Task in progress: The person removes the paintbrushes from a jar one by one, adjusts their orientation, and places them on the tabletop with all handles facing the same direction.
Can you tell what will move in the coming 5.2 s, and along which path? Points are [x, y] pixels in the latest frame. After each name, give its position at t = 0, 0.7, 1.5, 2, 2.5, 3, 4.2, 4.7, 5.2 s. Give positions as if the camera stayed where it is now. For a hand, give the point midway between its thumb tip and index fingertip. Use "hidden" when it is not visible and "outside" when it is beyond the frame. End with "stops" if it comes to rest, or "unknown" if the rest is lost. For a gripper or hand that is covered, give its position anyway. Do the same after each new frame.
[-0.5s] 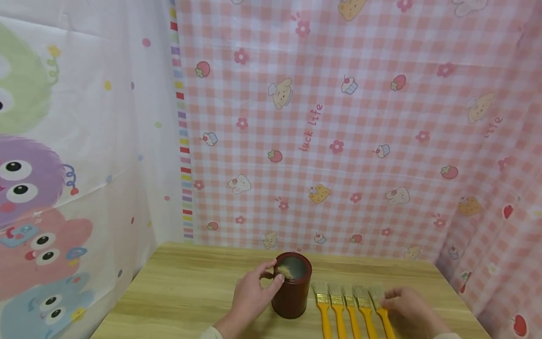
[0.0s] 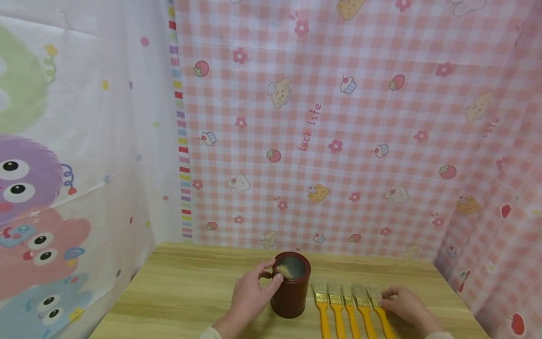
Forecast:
narrow yellow-handled paintbrush: [285, 272] [285, 272] [285, 272] [285, 272] [285, 272] [285, 272] [288, 271] [291, 265] [316, 242]
right hand: [374, 294] [373, 289] [373, 289] [373, 289] [374, 289] [372, 257] [284, 275] [291, 259] [320, 227]

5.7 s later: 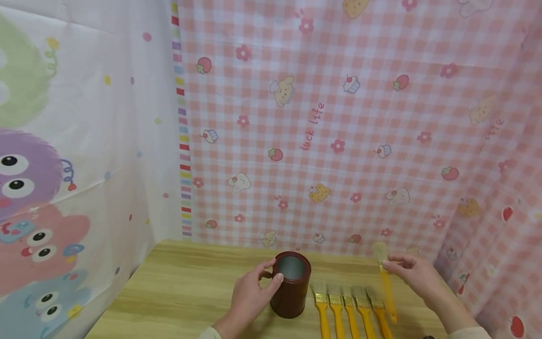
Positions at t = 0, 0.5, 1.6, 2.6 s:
narrow yellow-handled paintbrush: [386, 278] [402, 311] [394, 314] hidden
right hand: [376, 254] [387, 289] [385, 297] unknown

